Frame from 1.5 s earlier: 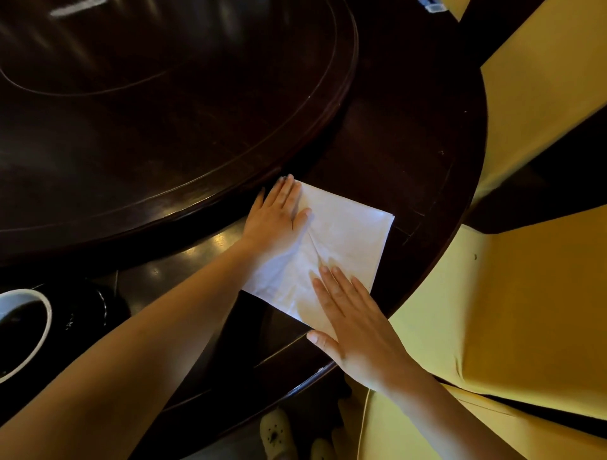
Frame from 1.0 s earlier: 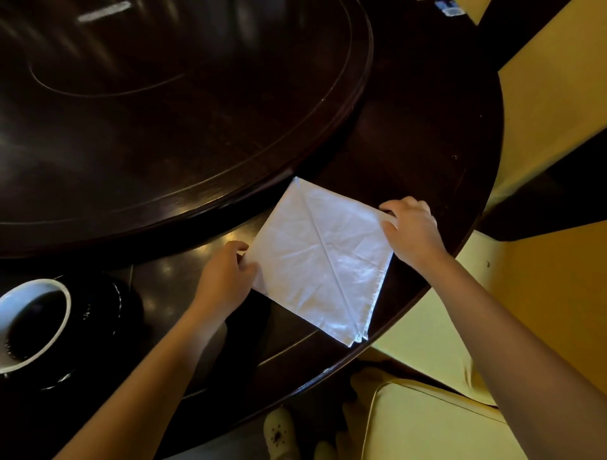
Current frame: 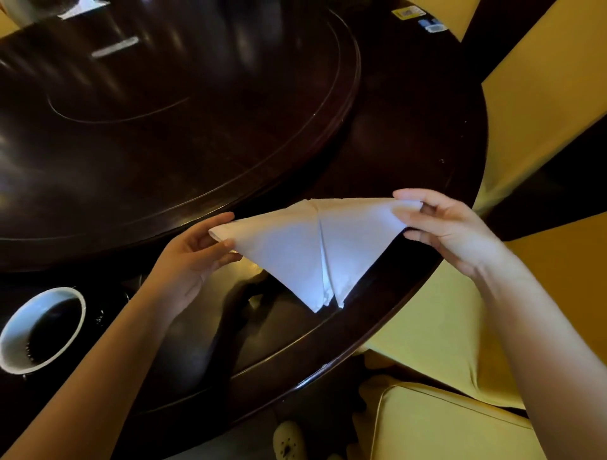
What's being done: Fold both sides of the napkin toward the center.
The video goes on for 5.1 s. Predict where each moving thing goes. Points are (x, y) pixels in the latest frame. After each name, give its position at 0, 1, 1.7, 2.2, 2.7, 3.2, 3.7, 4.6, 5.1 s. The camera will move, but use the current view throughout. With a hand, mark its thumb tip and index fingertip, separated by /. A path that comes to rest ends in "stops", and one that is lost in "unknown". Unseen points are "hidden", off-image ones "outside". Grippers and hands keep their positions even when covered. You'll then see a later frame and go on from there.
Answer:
white cloth napkin: (319, 241) (329, 280) (332, 280) (332, 281) (331, 284) (333, 284) (332, 283) (320, 291) (322, 299)
left hand: (235, 241)/(237, 217) (240, 243)/(245, 252) (319, 316)/(322, 311) (323, 318)/(325, 318) (330, 330)/(328, 330) (350, 338)/(342, 319) (336, 335)/(334, 334) (302, 336)/(299, 337) (296, 344)/(286, 336)
right hand: (396, 217)/(391, 197) (400, 236)/(398, 246) (339, 324)/(338, 308) (345, 317)/(339, 310) (344, 321)/(339, 309) (359, 324)/(345, 319) (346, 270)/(341, 238) (413, 314)/(394, 285) (386, 300)/(382, 294)

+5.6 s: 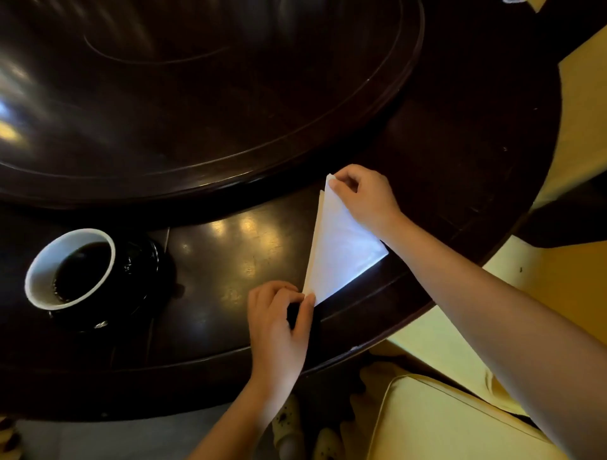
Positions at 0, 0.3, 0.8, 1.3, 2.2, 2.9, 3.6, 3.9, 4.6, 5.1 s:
white cloth napkin: (340, 247) (334, 251) (335, 253) (340, 247) (340, 247) (340, 247) (340, 247) (340, 247) (338, 243) (262, 239)
left hand: (309, 295)/(306, 304) (306, 294)/(301, 310) (309, 294)/(304, 273) (318, 295)/(316, 270) (345, 256)/(317, 226) (337, 269)/(312, 241) (348, 249)/(328, 212) (342, 275)/(327, 240) (348, 306)/(331, 266) (260, 284)/(260, 257)
right hand: (331, 178)/(333, 188) (328, 187)/(329, 194) (325, 189)/(329, 186) (299, 252)/(297, 219) (318, 201)/(313, 176) (318, 257)/(310, 222) (355, 243)/(344, 211) (358, 241)/(343, 212) (364, 232)/(370, 220) (256, 214)/(252, 205)

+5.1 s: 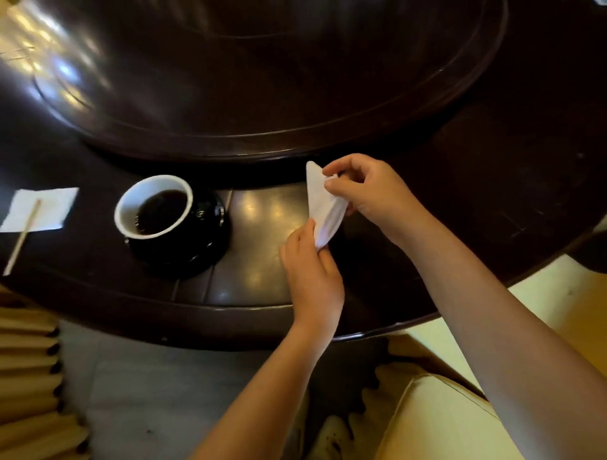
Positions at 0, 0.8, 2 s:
white cloth napkin: (325, 205) (260, 229) (257, 230)
left hand: (317, 246)/(318, 224) (270, 274)/(247, 250) (269, 293)/(262, 292)
right hand: (326, 178)/(322, 170) (275, 205)/(263, 198) (243, 190)/(255, 197)

